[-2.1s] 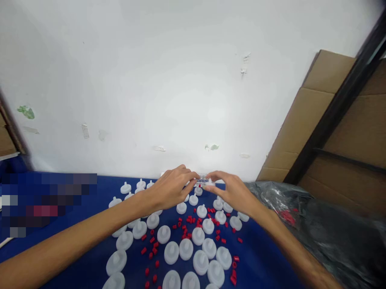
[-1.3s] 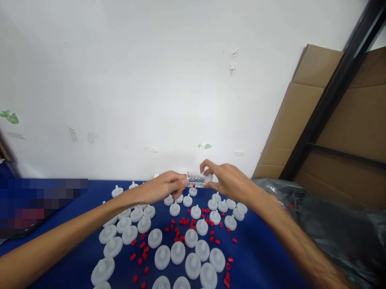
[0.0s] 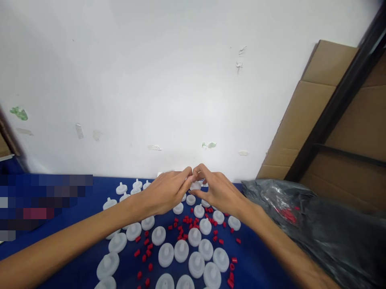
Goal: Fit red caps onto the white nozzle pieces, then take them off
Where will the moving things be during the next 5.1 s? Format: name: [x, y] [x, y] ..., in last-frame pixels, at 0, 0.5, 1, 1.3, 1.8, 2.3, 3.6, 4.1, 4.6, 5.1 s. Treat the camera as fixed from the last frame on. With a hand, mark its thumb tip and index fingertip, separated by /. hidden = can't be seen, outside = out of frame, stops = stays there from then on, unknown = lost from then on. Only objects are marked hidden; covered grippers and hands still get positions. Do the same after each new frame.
white nozzle piece: [196, 185] [196, 181] [197, 191] [197, 195] [197, 195] [197, 195] hidden hidden hidden hidden
small red cap: hidden [190, 173] [183, 204] hidden hidden hidden hidden hidden hidden hidden
left hand: [194, 179]/[191, 184] [191, 171]/[184, 187] [186, 207]/[187, 213] [183, 220]/[190, 222] [165, 175]/[167, 173] [112, 179]/[121, 175] [129, 194]/[138, 186] stops
right hand: [193, 190]/[193, 179] [194, 187]/[193, 180] [196, 188]/[197, 197] [198, 183]/[200, 191] [235, 176]/[230, 176] [252, 176]/[235, 184] [220, 192]/[205, 198] [228, 191]/[229, 199] [228, 197]/[229, 202] [228, 197]/[229, 202]

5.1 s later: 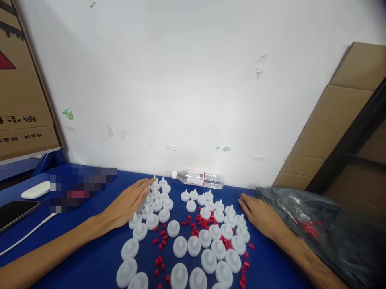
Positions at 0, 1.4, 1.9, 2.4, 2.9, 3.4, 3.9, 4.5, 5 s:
white nozzle piece: hidden hidden hidden [196, 253] [197, 258] [200, 266] [200, 269] [194, 276] [192, 263]
small red cap: hidden hidden hidden hidden hidden [171, 247] [174, 260] [179, 278] [178, 273]
left hand: [149, 188]/[155, 179] [151, 265]/[138, 278] unknown

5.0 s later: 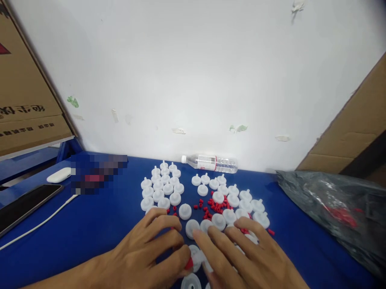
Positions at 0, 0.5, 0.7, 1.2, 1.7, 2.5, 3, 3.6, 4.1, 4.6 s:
white nozzle piece: [205, 263] [256, 182] [266, 178] [255, 190] stops
white nozzle piece: hidden hidden hidden hidden hidden [227, 203] [216, 231] [220, 248] [213, 245] [207, 242]
small red cap: [189, 263] [244, 180] [258, 176] [259, 184] stops
small red cap: hidden hidden hidden hidden hidden hidden hidden [195, 251] [192, 271] [222, 223]
left hand: [182, 257]/[188, 259] [177, 254]/[180, 253] [183, 260]/[184, 253] [180, 262]/[177, 262] [174, 250]/[187, 251] [173, 232]/[189, 234] [174, 238]/[195, 236] [177, 245]/[197, 241] [181, 266]/[197, 264] [181, 245]/[196, 243]
right hand: [207, 263]/[197, 239] [254, 185]/[249, 177] [260, 179]/[260, 177] [252, 185]/[254, 185] [248, 190]/[246, 190] [242, 217]/[223, 213] [214, 244]/[203, 233] [209, 256]/[200, 248] unknown

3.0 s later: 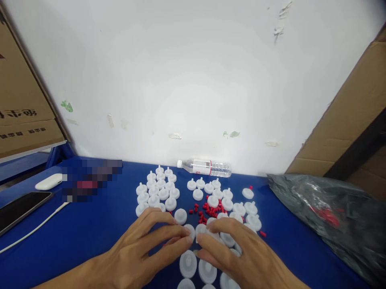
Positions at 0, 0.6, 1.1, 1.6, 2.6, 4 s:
white nozzle piece: [211, 234] [214, 251] [207, 249] [200, 247] [251, 185] [238, 194]
small red cap: hidden [190, 255] [185, 274] [215, 226] [244, 181] [240, 188]
left hand: [169, 243]/[190, 240] [173, 250]/[192, 246] [177, 270]/[192, 268] [176, 250]/[191, 247] [177, 249]/[176, 253] [173, 235]/[187, 234]
right hand: [208, 248]/[198, 237] [204, 260]/[195, 252] unknown

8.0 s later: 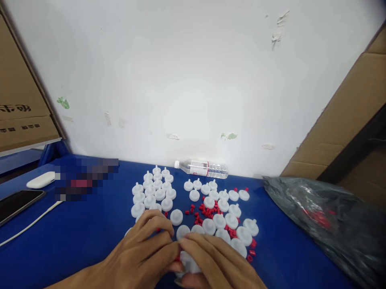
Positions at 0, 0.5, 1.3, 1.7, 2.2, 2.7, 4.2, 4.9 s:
white nozzle piece: [189, 263] [181, 266] [250, 207] [247, 205] stops
white nozzle piece: [251, 227] [251, 227] [251, 227] [251, 227] [251, 227] [238, 200] [185, 262] [258, 214]
small red cap: [178, 258] [218, 225] [251, 200] stops
small red cap: hidden hidden hidden hidden hidden hidden [177, 262] [256, 206]
left hand: [176, 250]/[180, 262] [173, 254]/[172, 271] [172, 250]/[168, 249] [168, 248]/[163, 251] [170, 237]/[175, 240] [167, 232]/[177, 236] [176, 259]/[177, 272] [172, 229]/[171, 231]
right hand: [187, 273]/[183, 248] [192, 263]/[179, 254] [248, 202]/[250, 205] [255, 207]/[254, 207] [256, 238]/[246, 221] [238, 207]/[234, 194] [198, 264]/[182, 253] [253, 208]/[258, 212]

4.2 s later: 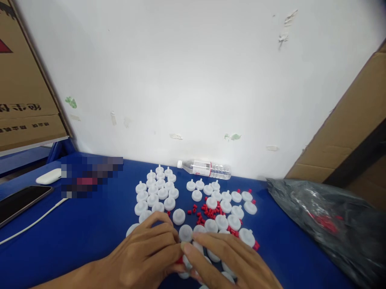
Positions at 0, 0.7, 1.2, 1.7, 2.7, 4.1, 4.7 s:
white nozzle piece: [188, 261] [262, 216] [255, 221] [255, 221] hidden hidden hidden
white nozzle piece: hidden hidden hidden hidden [231, 221] [225, 220] [223, 222]
small red cap: [180, 260] [260, 208] hidden hidden hidden hidden hidden
left hand: [179, 257]/[180, 270] [175, 228]/[174, 230] [172, 228]/[171, 232] [171, 229]/[172, 236] [168, 222]/[172, 229] [162, 224]/[165, 230] [157, 222]/[180, 224]
right hand: [201, 263]/[185, 252] [257, 210]/[262, 214] [249, 204]/[246, 203] [249, 199]/[246, 197] [232, 222]/[235, 222] [231, 226]/[218, 214] [228, 228]/[220, 215]

